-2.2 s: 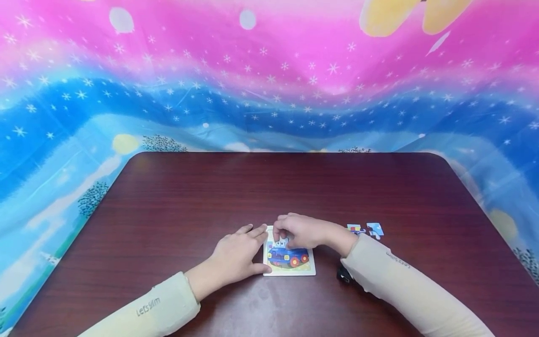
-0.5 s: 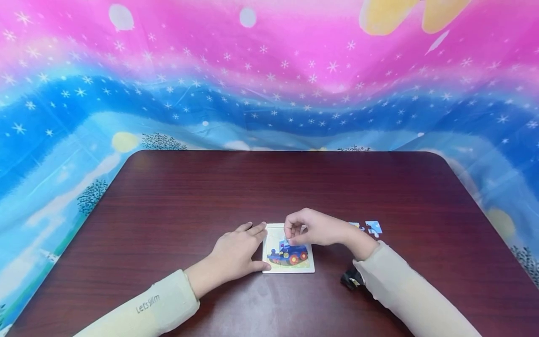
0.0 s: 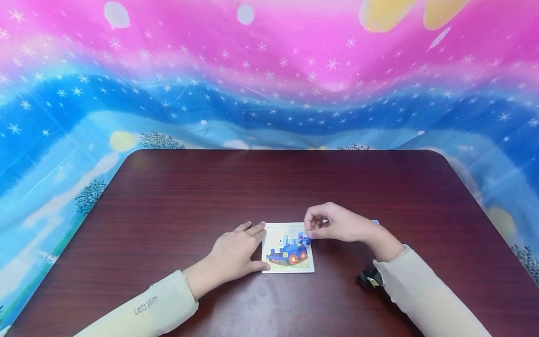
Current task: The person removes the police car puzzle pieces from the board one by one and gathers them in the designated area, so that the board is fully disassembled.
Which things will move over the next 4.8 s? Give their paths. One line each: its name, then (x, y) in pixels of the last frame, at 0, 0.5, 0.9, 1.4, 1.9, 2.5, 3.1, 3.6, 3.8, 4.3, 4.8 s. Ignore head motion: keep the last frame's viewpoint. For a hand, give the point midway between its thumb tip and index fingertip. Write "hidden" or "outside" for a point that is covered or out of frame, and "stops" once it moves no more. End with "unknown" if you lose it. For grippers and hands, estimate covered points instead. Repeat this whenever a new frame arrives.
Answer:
blue puzzle piece with car hood and eye: (305, 240) (325, 240) (336, 245) stops
right hand: (311, 236) (333, 237) (342, 243) (343, 240) (315, 236) (291, 245) (290, 249) (289, 244) (289, 247) (288, 245) (287, 242)

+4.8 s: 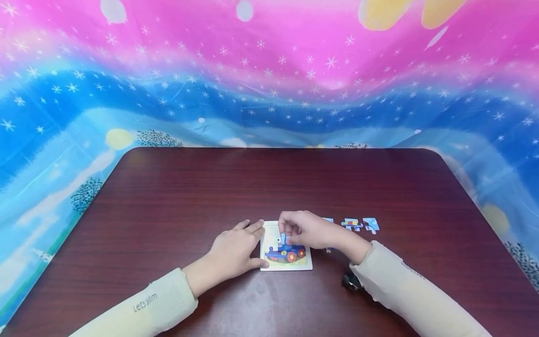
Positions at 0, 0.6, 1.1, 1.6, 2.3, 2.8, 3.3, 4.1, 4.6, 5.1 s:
blue puzzle piece with eye and yellow badge: (285, 244) (288, 242) (294, 238) (311, 231) (336, 237) (352, 242) (359, 244) stops
right hand: (286, 240) (290, 236) (298, 230) (314, 223) (338, 227) (353, 234) (359, 237) (365, 237) (345, 233) (313, 236)

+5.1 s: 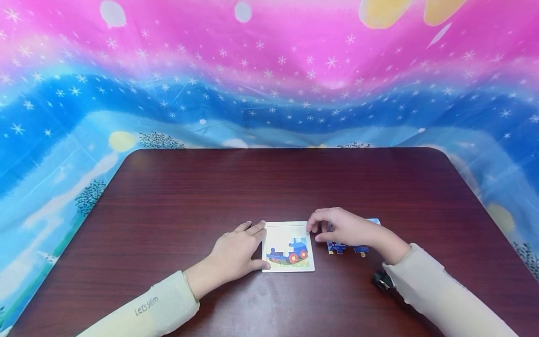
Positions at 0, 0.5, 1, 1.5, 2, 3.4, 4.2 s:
blue puzzle piece with car rear window: (299, 243) (299, 243) (298, 244) (298, 244) (298, 243) (299, 242) (315, 229)
right hand: (315, 238) (298, 249) (298, 254) (298, 253) (298, 253) (297, 241) (314, 226)

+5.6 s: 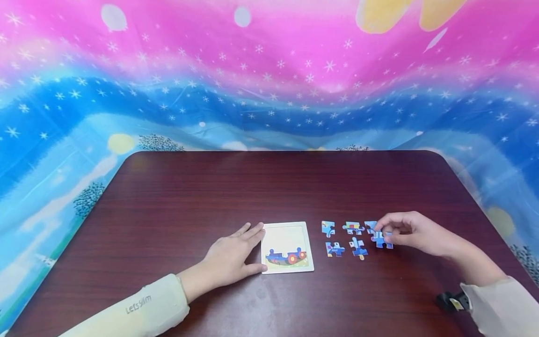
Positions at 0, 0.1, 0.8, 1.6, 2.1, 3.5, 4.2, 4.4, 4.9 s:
right hand: (384, 235) (385, 237) (391, 240) (343, 230) (303, 235) (282, 255) stops

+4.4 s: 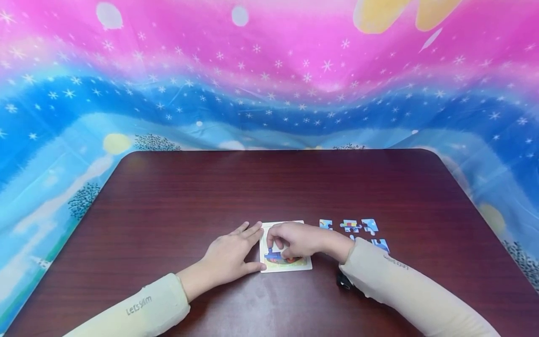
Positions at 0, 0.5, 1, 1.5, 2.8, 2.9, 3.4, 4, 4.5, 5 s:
yellow corner puzzle piece with car bumper: (272, 259) (272, 259) (272, 259) (272, 259) (272, 257) (271, 256) (277, 254) (296, 253) (321, 255) (335, 266)
right hand: (281, 253) (281, 253) (279, 252) (279, 254) (274, 250) (274, 249) (279, 246) (299, 245) (324, 248) (337, 258)

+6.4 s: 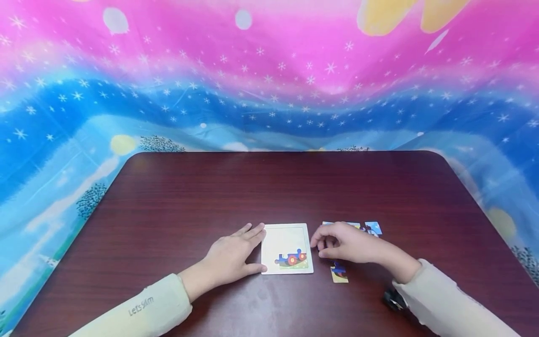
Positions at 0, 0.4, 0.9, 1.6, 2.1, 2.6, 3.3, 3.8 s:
right hand: (319, 254) (298, 255) (297, 259) (297, 260) (296, 258) (294, 260) (292, 258) (299, 258)

